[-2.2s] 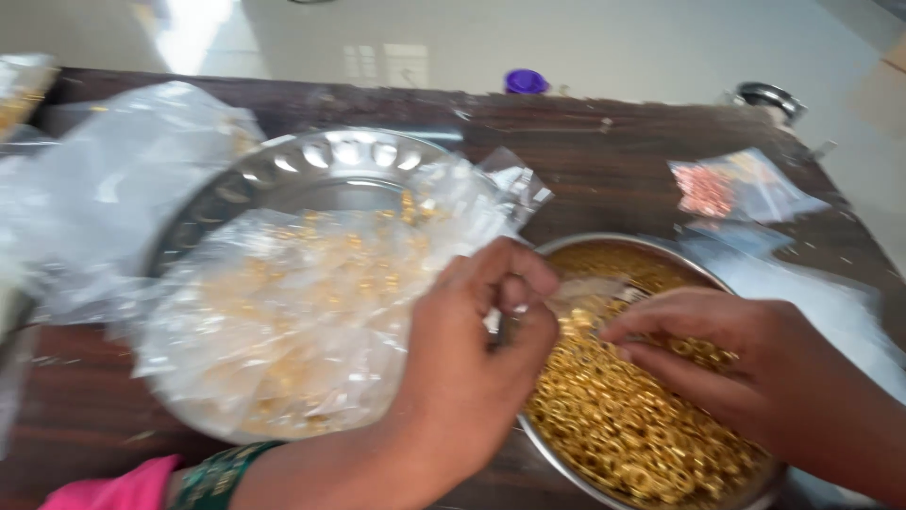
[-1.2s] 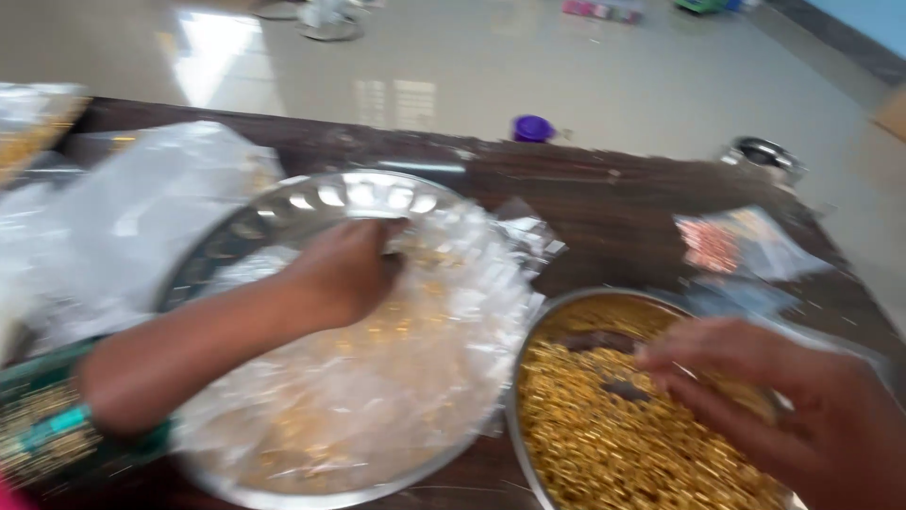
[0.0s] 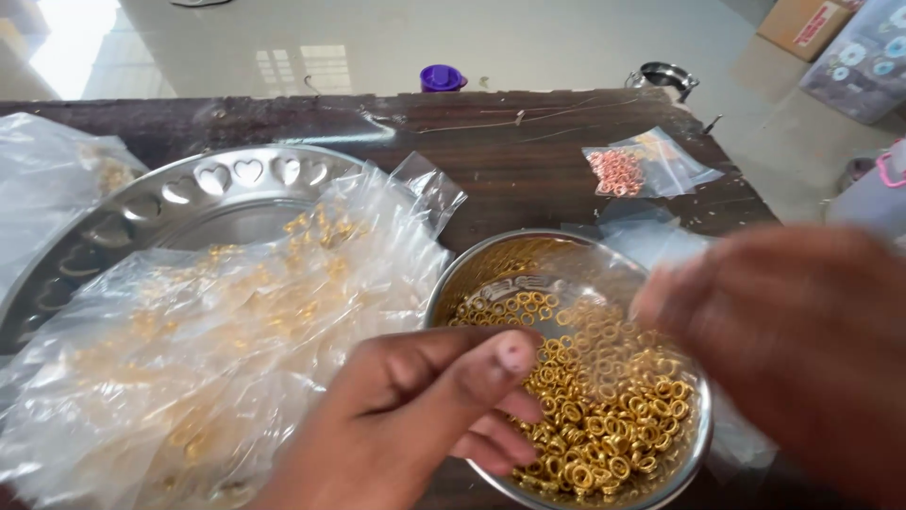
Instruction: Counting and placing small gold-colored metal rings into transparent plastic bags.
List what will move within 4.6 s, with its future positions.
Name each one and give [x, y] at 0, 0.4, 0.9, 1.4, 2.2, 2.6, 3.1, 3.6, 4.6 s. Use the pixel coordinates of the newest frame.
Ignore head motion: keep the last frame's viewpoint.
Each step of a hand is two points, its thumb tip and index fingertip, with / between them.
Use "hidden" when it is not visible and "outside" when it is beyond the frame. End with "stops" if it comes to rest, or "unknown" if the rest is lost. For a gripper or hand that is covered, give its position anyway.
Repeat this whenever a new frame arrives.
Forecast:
small clear plastic bag: [602, 319] [581, 367] [525, 321] [545, 333] [536, 332] [541, 332] [537, 330] [539, 340] [535, 331]
pinch of small gold rings: hidden hidden hidden hidden [587, 311] [590, 310] [618, 275] [597, 306] [546, 317]
left hand: [515, 369]/[531, 365] [519, 376]/[529, 386] [496, 355]/[493, 356] [504, 357]/[483, 344] [514, 365]/[491, 350] [515, 369]/[492, 350] [495, 341]/[491, 331] [504, 360]/[474, 356] [511, 372]/[487, 362]
right hand: [678, 303]/[663, 271] [622, 438]/[625, 266] [569, 366]/[558, 308] [583, 332]/[564, 315] [624, 324]/[585, 296] [616, 334]/[575, 297] [644, 277]/[611, 250] [628, 310]/[590, 279] [590, 339]/[557, 281]

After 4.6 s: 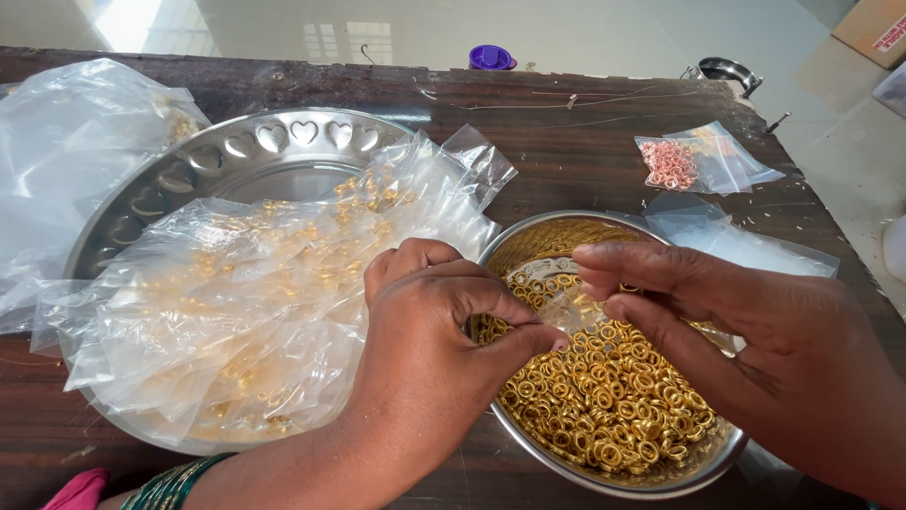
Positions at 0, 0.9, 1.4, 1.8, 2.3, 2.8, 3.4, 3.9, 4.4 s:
small clear plastic bag: [573, 309] [208, 89] [379, 183] [379, 183] hidden hidden hidden hidden hidden
small clear plastic bag: hidden hidden hidden hidden [723, 177] [637, 350] [613, 318] [588, 280] [622, 351]
small clear plastic bag: hidden hidden hidden hidden hidden hidden [687, 322] [799, 302] hidden
pinch of small gold rings: [590, 292] [223, 93] hidden hidden hidden hidden hidden hidden hidden
left hand: [551, 341]/[527, 330] [211, 128]/[191, 117] [317, 218]/[314, 203] [466, 309]/[468, 247] [524, 334]/[540, 309] [585, 358]/[601, 344] [571, 348]/[574, 368] [537, 333]/[556, 351] [542, 362]/[547, 359]
right hand: [634, 317]/[604, 257] [595, 346]/[563, 312] [745, 264]/[727, 212] [705, 243]/[717, 211] [759, 195]/[739, 185] [694, 302]/[653, 305] [650, 383]/[630, 255] [859, 298]/[845, 273] unknown

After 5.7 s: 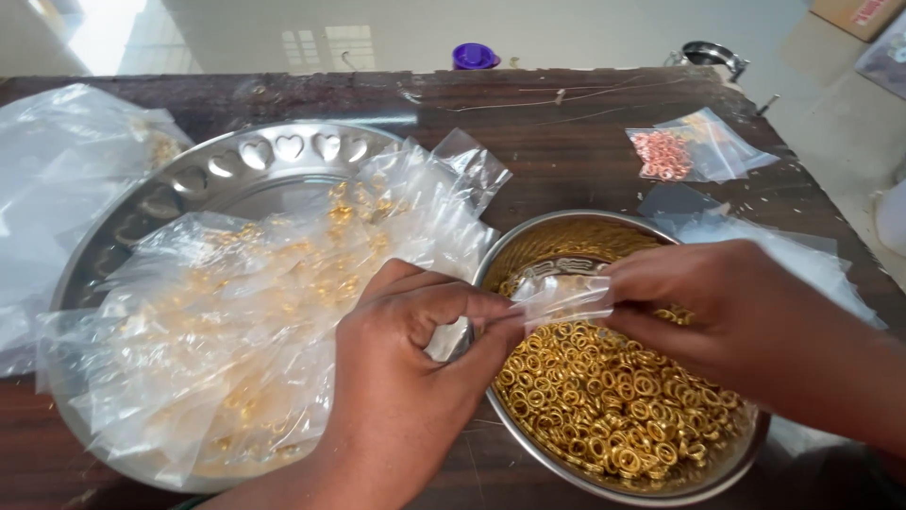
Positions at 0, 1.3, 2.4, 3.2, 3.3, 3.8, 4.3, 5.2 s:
small clear plastic bag: [563, 299] [552, 274] [557, 298] [553, 283] [557, 282] [554, 273] [546, 275] [560, 291]
pinch of small gold rings: hidden [652, 227] [623, 256] [565, 259] [533, 302] hidden hidden hidden
left hand: [510, 323]/[503, 308] [519, 312]/[523, 294] [507, 307]/[508, 291] [509, 308]/[508, 294] [507, 307]/[508, 292] [499, 298]/[501, 283] [496, 299]/[495, 284] [541, 329]/[523, 268]
right hand: [618, 346]/[596, 321] [683, 227]/[648, 208] [643, 303]/[631, 281] [618, 293]/[604, 252] [626, 274]/[612, 233] [574, 320]/[563, 283] [641, 263]/[634, 230] [626, 273]/[607, 224]

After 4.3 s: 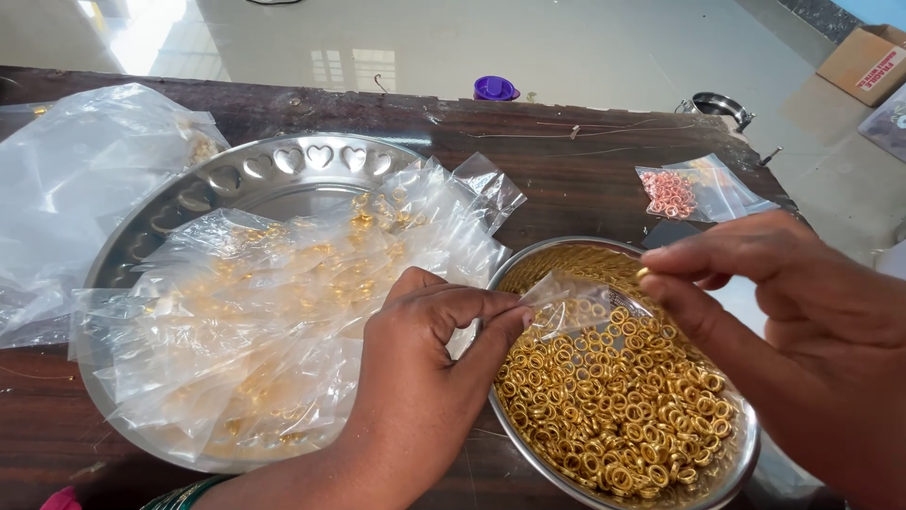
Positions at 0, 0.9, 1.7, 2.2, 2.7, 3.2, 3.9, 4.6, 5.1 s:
small clear plastic bag: [566, 303] [578, 319] [358, 183] [367, 220] [402, 221] hidden hidden hidden hidden
small clear plastic bag: hidden hidden hidden hidden hidden hidden [853, 258] [588, 307] [579, 273]
left hand: [518, 321]/[518, 307] [561, 352]/[548, 294] [371, 229]/[381, 213] [333, 204]/[334, 214] [378, 255]/[367, 224] [567, 388]/[575, 357] [592, 396]/[601, 336] [558, 329]/[551, 330] [594, 327]/[597, 303]
right hand: [657, 299]/[652, 268] [642, 307]/[626, 261] [626, 313]/[615, 271] [677, 300]/[659, 270] unknown

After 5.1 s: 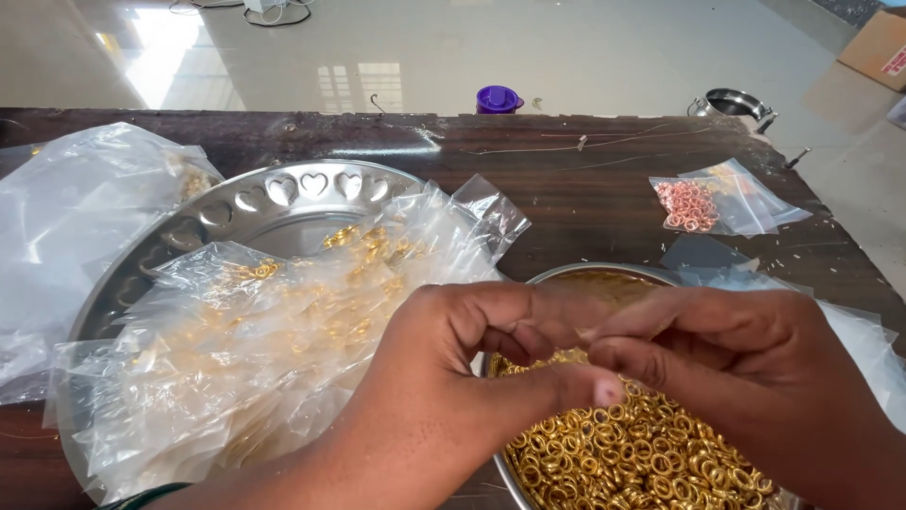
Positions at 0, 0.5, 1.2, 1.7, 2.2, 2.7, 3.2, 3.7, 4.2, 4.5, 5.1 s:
small clear plastic bag: [587, 315] [579, 302] [581, 331] [574, 329] [582, 337] [579, 332] [562, 327] [376, 228] [383, 246] stops
pinch of small gold rings: hidden hidden [632, 416] [631, 314] [652, 316] [574, 333] [570, 328] [378, 253] stops
left hand: [604, 390]/[606, 358] [556, 337]/[571, 340] [548, 349]/[540, 355] [554, 362]/[537, 362] [562, 375]/[538, 378] [557, 358]/[527, 378] [581, 375]/[548, 290] [373, 208]/[383, 211] [326, 245]/[320, 233] [363, 258]/[343, 201] [520, 377]/[537, 338]
right hand: [617, 380]/[598, 360] [564, 435]/[556, 383] [583, 437]/[568, 396] [671, 335]/[659, 289] [658, 344]/[634, 293] [646, 340]/[628, 317] [641, 343]/[624, 323] [627, 341]/[618, 320] [632, 336]/[626, 318] outside/[894, 243] [806, 387]/[813, 369]

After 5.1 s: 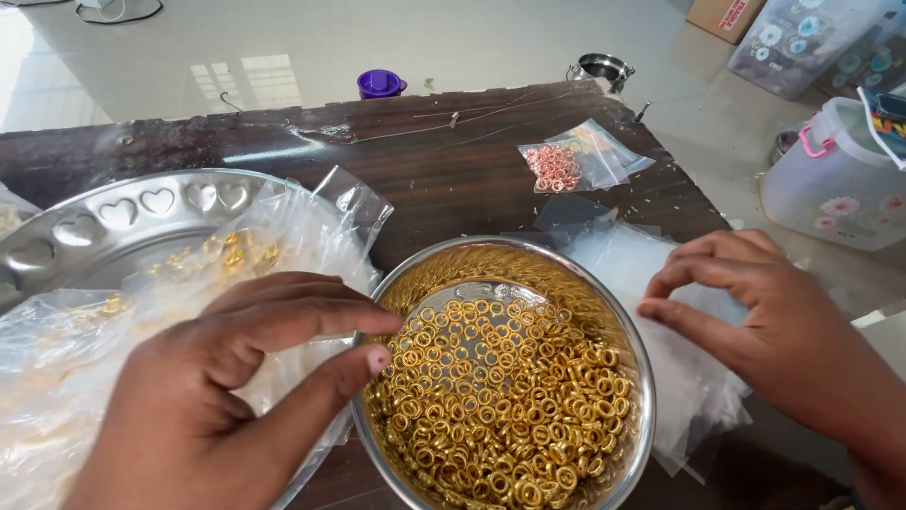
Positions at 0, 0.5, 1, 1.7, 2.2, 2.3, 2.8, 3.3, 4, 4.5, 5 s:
small clear plastic bag: [665, 290] [722, 242] [475, 357] [473, 319] [440, 338] [449, 337] [458, 258] [439, 300] [456, 299] [448, 312] [429, 291]
pinch of small gold rings: hidden hidden hidden hidden hidden hidden hidden hidden [534, 265] [444, 317] [412, 300]
left hand: [367, 369]/[382, 325] [393, 393]/[414, 353] [449, 377]/[459, 340] [410, 353]/[425, 321] [408, 348]/[408, 352] [407, 349]/[413, 345] [410, 360]/[410, 295] [414, 346]/[412, 339] [419, 356]/[387, 370] [427, 361]/[371, 392] [410, 344]/[407, 339]
right hand: [654, 319]/[661, 301] [773, 227]/[763, 197] [499, 292]/[477, 267] [509, 264]/[481, 188] [485, 339]/[454, 279] [480, 367]/[465, 345] [493, 300]/[468, 317] [478, 415]/[462, 385] [559, 270]/[537, 237] [531, 308]/[501, 265] [546, 270]/[523, 236]

